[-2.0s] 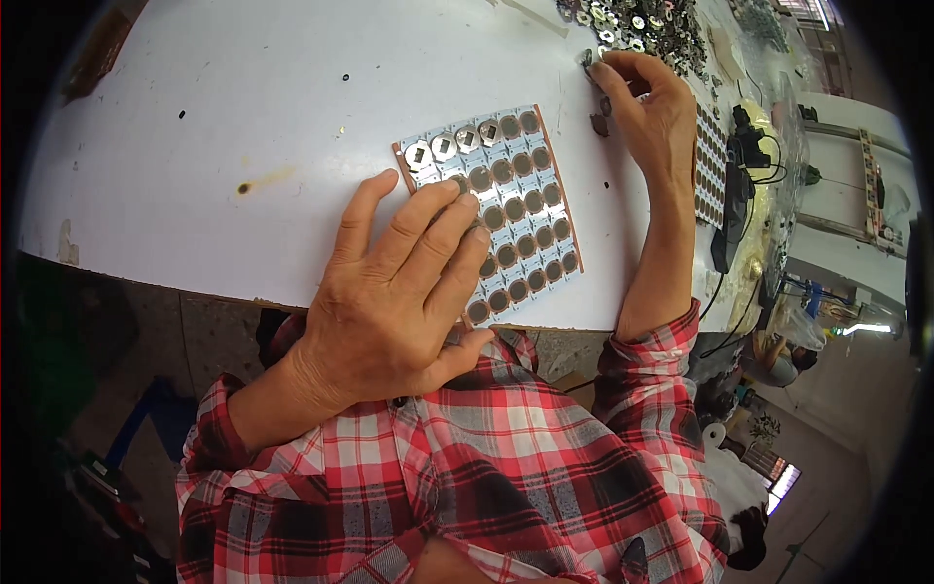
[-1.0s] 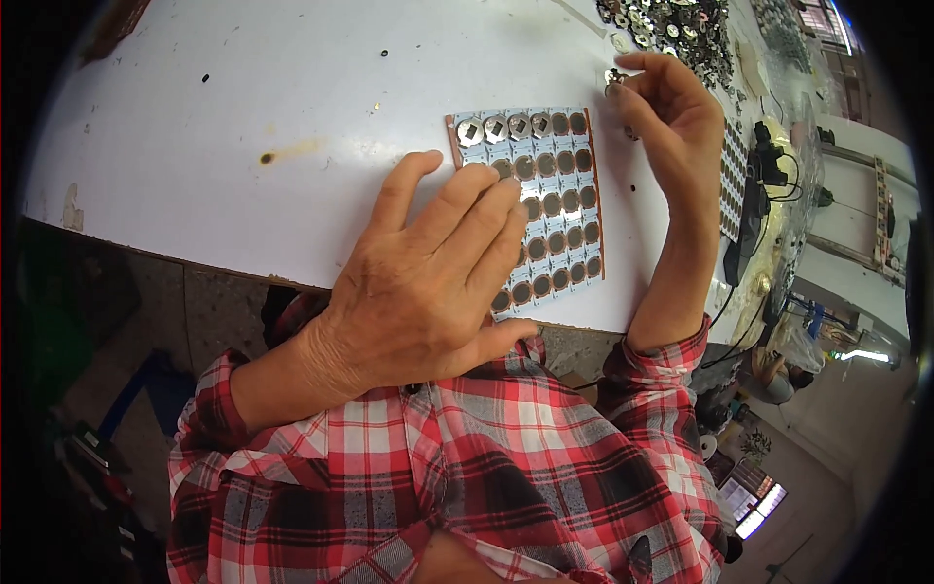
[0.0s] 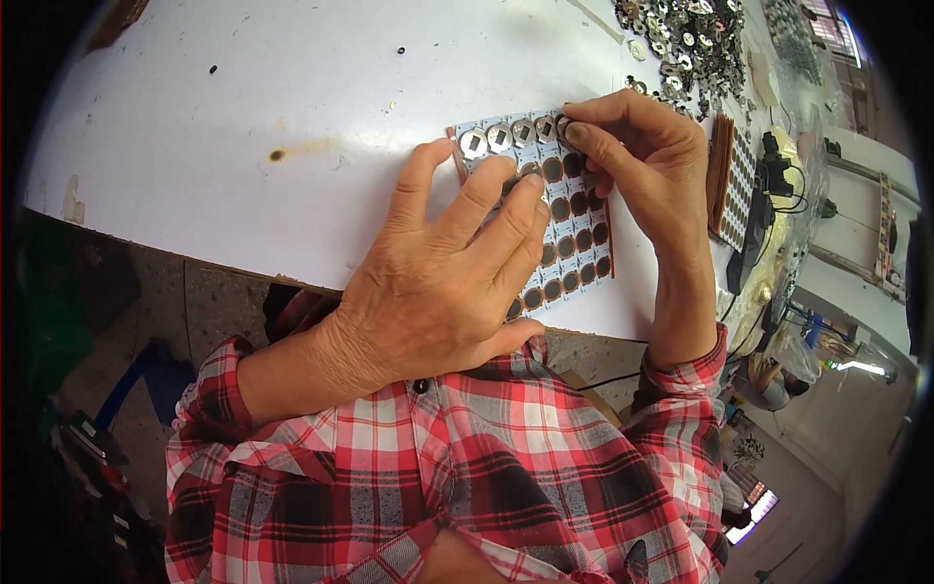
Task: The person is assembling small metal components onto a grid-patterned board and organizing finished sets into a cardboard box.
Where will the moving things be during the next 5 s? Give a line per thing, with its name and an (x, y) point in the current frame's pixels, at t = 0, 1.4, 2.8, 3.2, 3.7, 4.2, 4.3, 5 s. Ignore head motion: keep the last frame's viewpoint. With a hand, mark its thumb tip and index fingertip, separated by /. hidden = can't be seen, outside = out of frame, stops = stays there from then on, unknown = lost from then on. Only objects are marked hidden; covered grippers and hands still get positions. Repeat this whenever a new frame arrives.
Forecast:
grid-patterned circuit board: (537, 212) (539, 208) (538, 202) stops
silver metal clip: (565, 128) (560, 106) stops
silver metal clip: hidden (591, 123) (580, 102) stops
silver metal clip: hidden hidden (631, 91) (581, 156) (514, 174) (488, 177) (486, 174) (483, 161)
left hand: (522, 327)/(530, 218) (527, 319)/(525, 218) (523, 306)/(532, 203) (530, 323)/(523, 225) (511, 308)/(510, 253) (503, 311)/(507, 265) (501, 311)/(505, 267) (508, 311)/(514, 257)
right hand: (573, 132)/(567, 118) (597, 113)/(595, 100) (625, 100)/(629, 74) (582, 147)/(581, 125) (530, 169)/(523, 153) (506, 174)/(507, 154) (508, 174)/(504, 154) (595, 127)/(577, 101)

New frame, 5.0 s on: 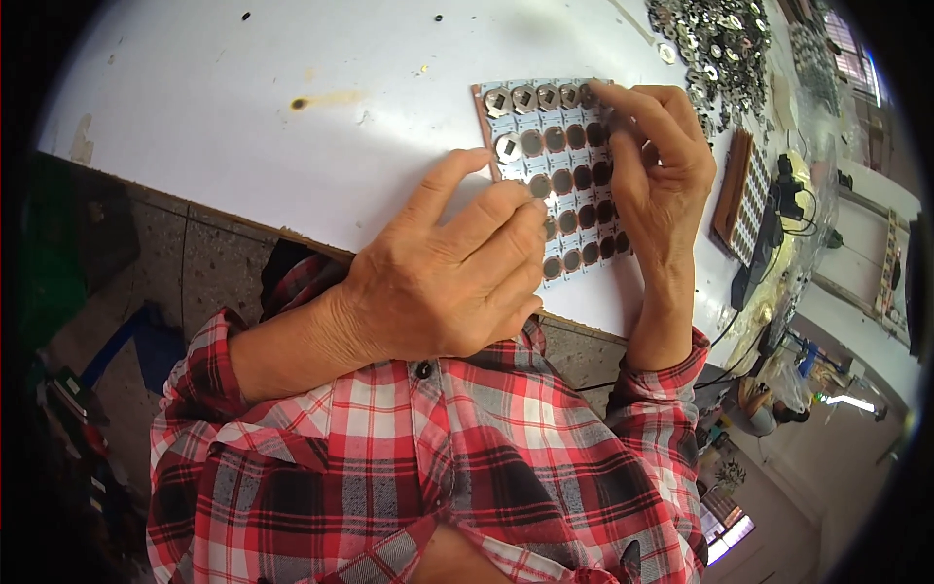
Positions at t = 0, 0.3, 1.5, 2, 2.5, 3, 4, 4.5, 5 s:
grid-patterned circuit board: (559, 181) (558, 181) (558, 170) (558, 168) (561, 168) (564, 168) (556, 162) stops
silver metal clip: hidden hidden (639, 89) (537, 131) (545, 130) (535, 132) (527, 122) stops
silver metal clip: hidden hidden hidden hidden hidden hidden (625, 106) (564, 116) (556, 118)
left hand: (514, 296)/(527, 240) (518, 296)/(525, 237) (518, 284)/(531, 221) (512, 286)/(531, 224) unknown
right hand: (619, 120)/(604, 92) (659, 121)/(640, 87) (649, 90)/(648, 71) (557, 136)/(553, 115) (564, 134)/(555, 115) (559, 134)/(552, 117) (631, 120)/(624, 90) (573, 121)/(569, 99) (585, 124)/(577, 93)

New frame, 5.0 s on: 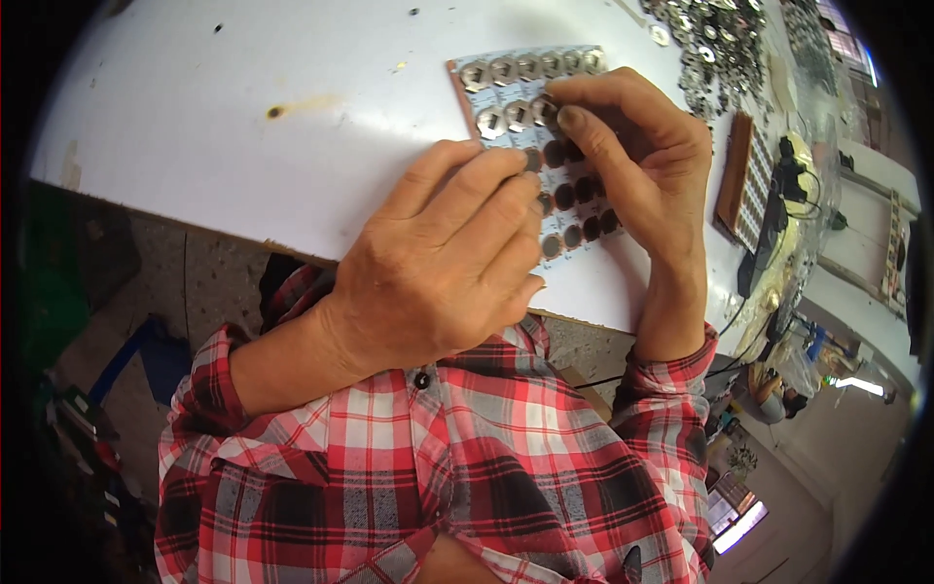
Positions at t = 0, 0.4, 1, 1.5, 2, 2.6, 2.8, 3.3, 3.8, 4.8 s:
silver metal clip: hidden (652, 128) (583, 108) (563, 107) stops
silver metal clip: hidden hidden hidden hidden hidden (648, 123) (660, 107) (593, 107) (583, 99) (579, 94)
right hand: (577, 113)/(565, 81) (656, 140)/(656, 121) (591, 108)/(584, 81) (579, 109)/(574, 97) (576, 122)/(561, 92) (648, 126)/(651, 118) (658, 112)/(653, 101) (604, 105)/(593, 95) (590, 106)/(585, 87) (676, 125)/(669, 101)

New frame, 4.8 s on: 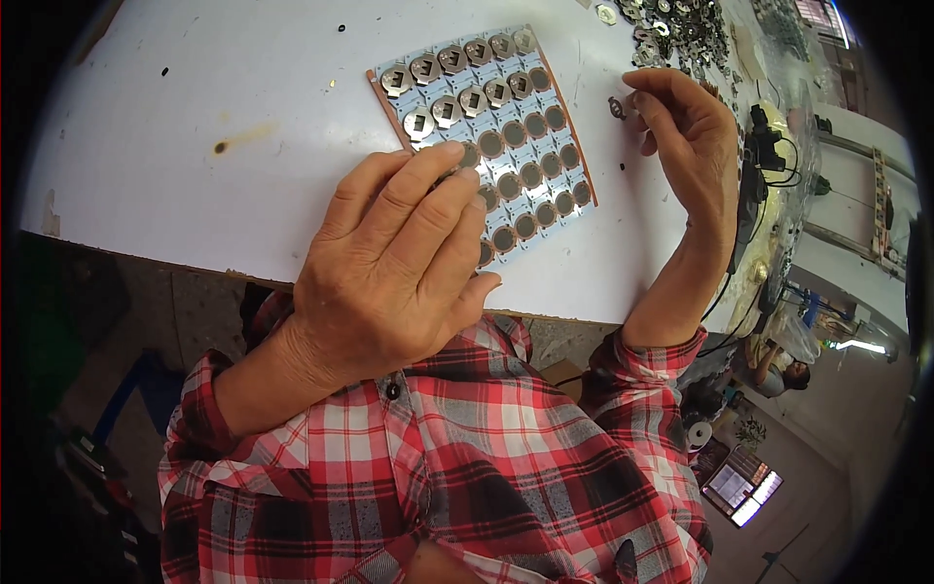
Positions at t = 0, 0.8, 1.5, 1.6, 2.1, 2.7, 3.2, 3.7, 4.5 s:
grid-patterned circuit board: (486, 145) (489, 145) (487, 142) (489, 143) (476, 133) (488, 127) (487, 122) (490, 121) (481, 130)
silver metal clip: (630, 102) (559, 83) (542, 80) (542, 79) (533, 64) stops
silver metal clip: hidden hidden hidden hidden (600, 33) (473, 134) (470, 139) (464, 150) (436, 147)
left hand: (478, 270)/(473, 206) (480, 275)/(475, 209) (478, 278)/(475, 209) (478, 277)/(476, 207) (465, 271)/(464, 202) (468, 267)/(467, 228) (467, 267)/(467, 236) (460, 272)/(466, 237) (460, 259)/(465, 222)
right hand: (636, 105)/(626, 81) (578, 81)/(566, 79) (556, 84)/(550, 62) (558, 83)/(551, 60) (617, 42)/(607, 14) (480, 131)/(473, 105) (471, 141)/(470, 115) (476, 152)/(465, 124) (474, 139)/(459, 113)

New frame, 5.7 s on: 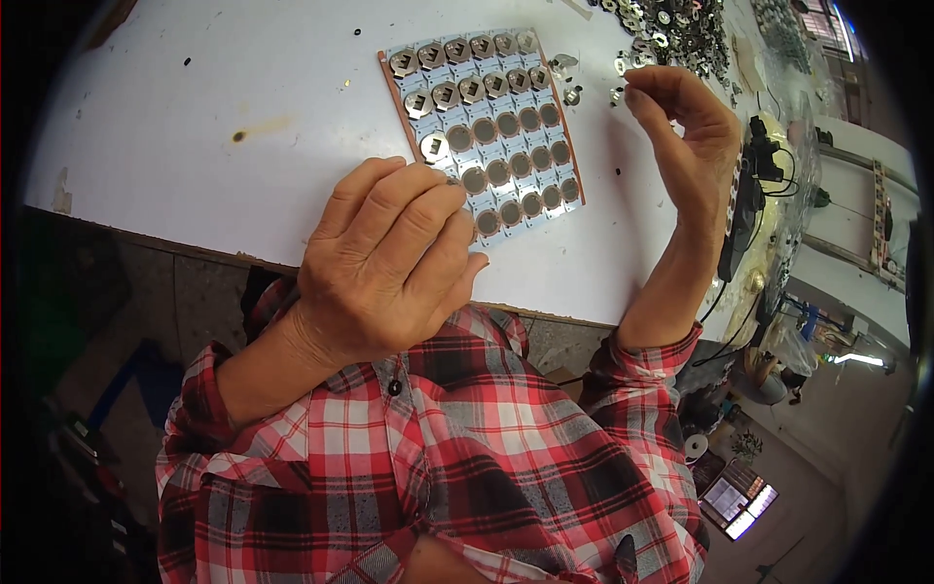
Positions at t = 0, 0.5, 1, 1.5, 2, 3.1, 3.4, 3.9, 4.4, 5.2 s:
silver metal clip: hidden (576, 70) (552, 141) (518, 140) (490, 135) (468, 143) (457, 145) stops
silver metal clip: hidden hidden hidden hidden hidden hidden hidden hidden (596, 109) (560, 117)
right hand: (636, 97)/(628, 76) (597, 69)/(584, 47) (590, 124)/(583, 103) (536, 154)/(528, 112) (512, 131)/(503, 124) (499, 143)/(468, 110) (574, 91)/(569, 63) (610, 87)/(603, 69) (627, 99)/(614, 75) (568, 119)/(558, 97)

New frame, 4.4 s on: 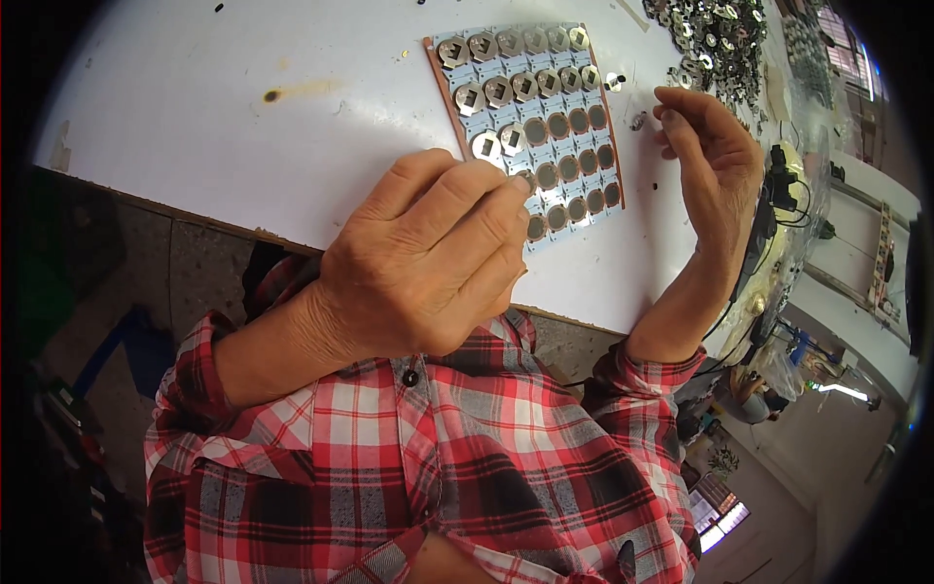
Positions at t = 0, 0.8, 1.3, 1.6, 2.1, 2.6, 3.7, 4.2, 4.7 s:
silver metal clip: (638, 120) (610, 124) (542, 135) stops
silver metal clip: (614, 82) (614, 82) (614, 82) (614, 82) (614, 82) (658, 79) (561, 125) stops
right hand: (670, 115)/(660, 90) (618, 128)/(611, 104) (553, 134)/(548, 113) (550, 133)/(548, 112) (640, 86)/(639, 60) (668, 85)/(643, 78) (565, 130)/(563, 105) (572, 130)/(586, 106) (591, 131)/(592, 104)

